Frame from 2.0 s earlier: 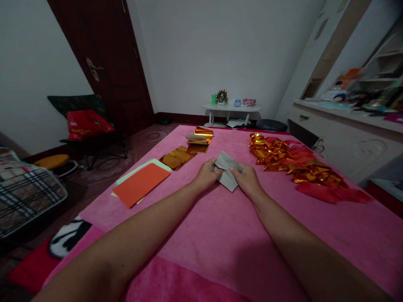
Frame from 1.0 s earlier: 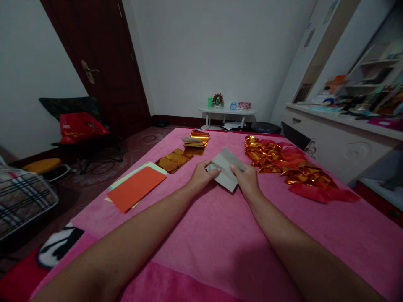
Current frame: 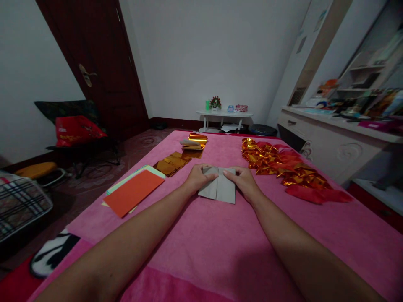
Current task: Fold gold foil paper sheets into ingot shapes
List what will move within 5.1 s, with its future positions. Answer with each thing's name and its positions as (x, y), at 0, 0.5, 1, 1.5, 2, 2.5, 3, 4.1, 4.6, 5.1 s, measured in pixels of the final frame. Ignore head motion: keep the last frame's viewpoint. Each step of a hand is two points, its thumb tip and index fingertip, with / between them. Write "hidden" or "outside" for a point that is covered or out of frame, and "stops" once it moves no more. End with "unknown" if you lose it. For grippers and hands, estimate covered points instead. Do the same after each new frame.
gold foil paper sheet with grey backing: (219, 185) (223, 175) (220, 180) (220, 180) (220, 178) (217, 177) (219, 167) (211, 167) (218, 174) (223, 174)
left hand: (219, 175)/(216, 171) (221, 172)/(215, 163) (213, 180)/(211, 163) (204, 187)/(215, 184) (214, 179)/(207, 180) (216, 186)/(210, 166) (212, 167)/(210, 169) (203, 160)/(201, 170) (210, 165)/(205, 174) (218, 180)/(223, 179)
right hand: (224, 171)/(225, 175) (234, 163)/(233, 168) (233, 182)/(236, 184) (238, 194)/(230, 187) (229, 181)/(234, 183) (227, 183)/(232, 181) (226, 172)/(230, 169) (229, 177)/(229, 185) (222, 177)/(224, 167) (226, 180)/(228, 172)

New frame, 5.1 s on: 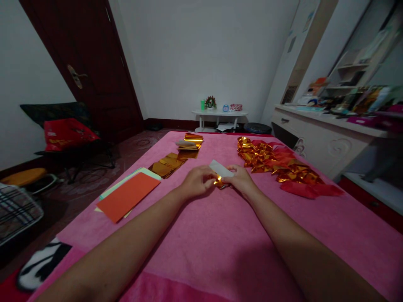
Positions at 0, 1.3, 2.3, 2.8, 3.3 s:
gold foil paper sheet with grey backing: (219, 174) (219, 176) (219, 174) (219, 167) (219, 165)
left hand: (214, 180)/(219, 179) (217, 181)/(217, 183) (220, 182)/(217, 177) (219, 177)/(209, 160) (219, 173)/(216, 173)
right hand: (222, 180)/(224, 171) (225, 183)/(228, 184) (221, 181)/(228, 170) (219, 176)/(224, 177) (217, 173)/(220, 171)

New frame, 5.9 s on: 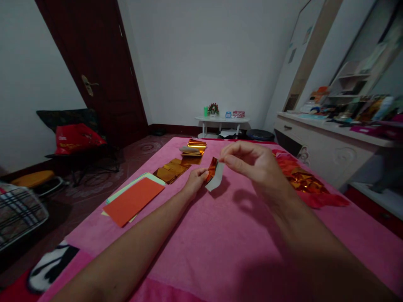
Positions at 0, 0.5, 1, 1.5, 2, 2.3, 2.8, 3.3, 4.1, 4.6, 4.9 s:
gold foil paper sheet with grey backing: (214, 175) (216, 200) (217, 200) (216, 203) (215, 202) (215, 202) (216, 203) (216, 203) (214, 203) (216, 203) (219, 200)
left hand: (215, 172)/(218, 173) (219, 185)/(221, 181) (217, 190)/(218, 189) (219, 202)/(219, 198) (218, 201)/(219, 198) (218, 201)/(218, 197) (222, 200)/(218, 198) (221, 199)/(218, 198) (211, 205)/(218, 199) (208, 211)/(220, 202) (212, 207)/(222, 207)
right hand: (228, 173)/(226, 171) (224, 196)/(226, 195) (232, 200)/(225, 199) (226, 200)/(222, 200) (221, 201)/(222, 194) (218, 201)/(222, 194) (222, 196)/(224, 195) (219, 209)/(223, 196) (221, 202)/(224, 197) (222, 197)/(224, 192) (223, 199)/(223, 198)

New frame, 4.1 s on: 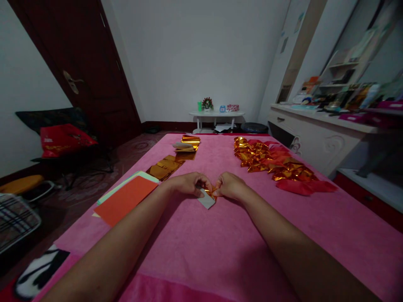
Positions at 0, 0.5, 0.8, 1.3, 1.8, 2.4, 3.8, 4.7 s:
gold foil paper sheet with grey backing: (208, 197) (210, 196) (212, 193) (212, 193) (214, 193) (213, 194) (213, 195) (207, 181)
left hand: (205, 198)/(212, 193) (201, 205)/(213, 196) (205, 201)/(215, 200) (210, 200)/(211, 202) (211, 213)/(213, 212) (210, 201)/(213, 204) (211, 207)/(209, 200) (203, 192)/(203, 194)
right hand: (215, 196)/(217, 191) (216, 190)/(217, 186) (217, 192)/(217, 191) (218, 199)/(216, 193) (218, 200)/(217, 193) (217, 200)/(217, 193) (219, 200)/(217, 195) (212, 191)/(209, 192)

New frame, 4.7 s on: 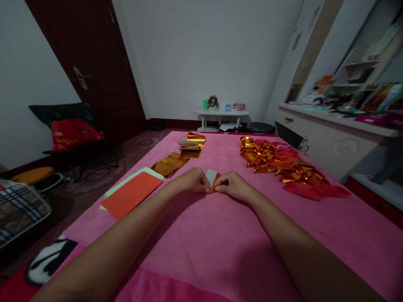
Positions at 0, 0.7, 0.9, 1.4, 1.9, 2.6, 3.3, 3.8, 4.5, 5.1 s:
left hand: (209, 191)/(208, 193) (213, 193)/(207, 194) (210, 194)/(206, 195) (211, 192)/(209, 192) (212, 193)/(213, 188) (210, 192)/(212, 189) (215, 192)/(212, 185) (207, 196)/(213, 191) (207, 186)/(207, 187) (209, 187)/(206, 186)

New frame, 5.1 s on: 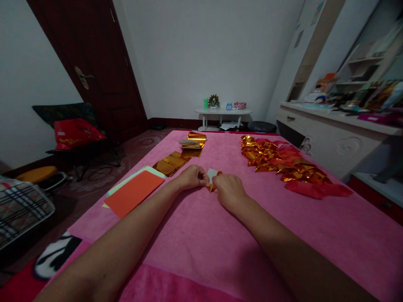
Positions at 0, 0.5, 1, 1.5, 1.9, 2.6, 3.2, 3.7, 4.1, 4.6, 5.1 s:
gold foil paper sheet with grey backing: (213, 180) (215, 179) (211, 178) (222, 189) (224, 190) (225, 190) (227, 185) (227, 185) (222, 175) stops
left hand: (210, 186)/(208, 184) (205, 184)/(208, 185) (208, 172)/(205, 177) (214, 180)/(217, 182) (212, 190)/(216, 189) (214, 187)/(220, 190) (222, 182)/(218, 186) (223, 183)/(218, 180) (219, 174)/(215, 176) (219, 173)/(215, 174) (216, 171)/(215, 178)
right hand: (216, 187)/(216, 187) (202, 201)/(201, 205) (215, 192)/(212, 194) (241, 198)/(234, 197) (242, 195)/(235, 197) (241, 195)/(235, 195) (239, 189)/(239, 193) (238, 187)/(239, 187) (228, 175)/(230, 178) (227, 169)/(227, 171) (225, 170)/(224, 169)

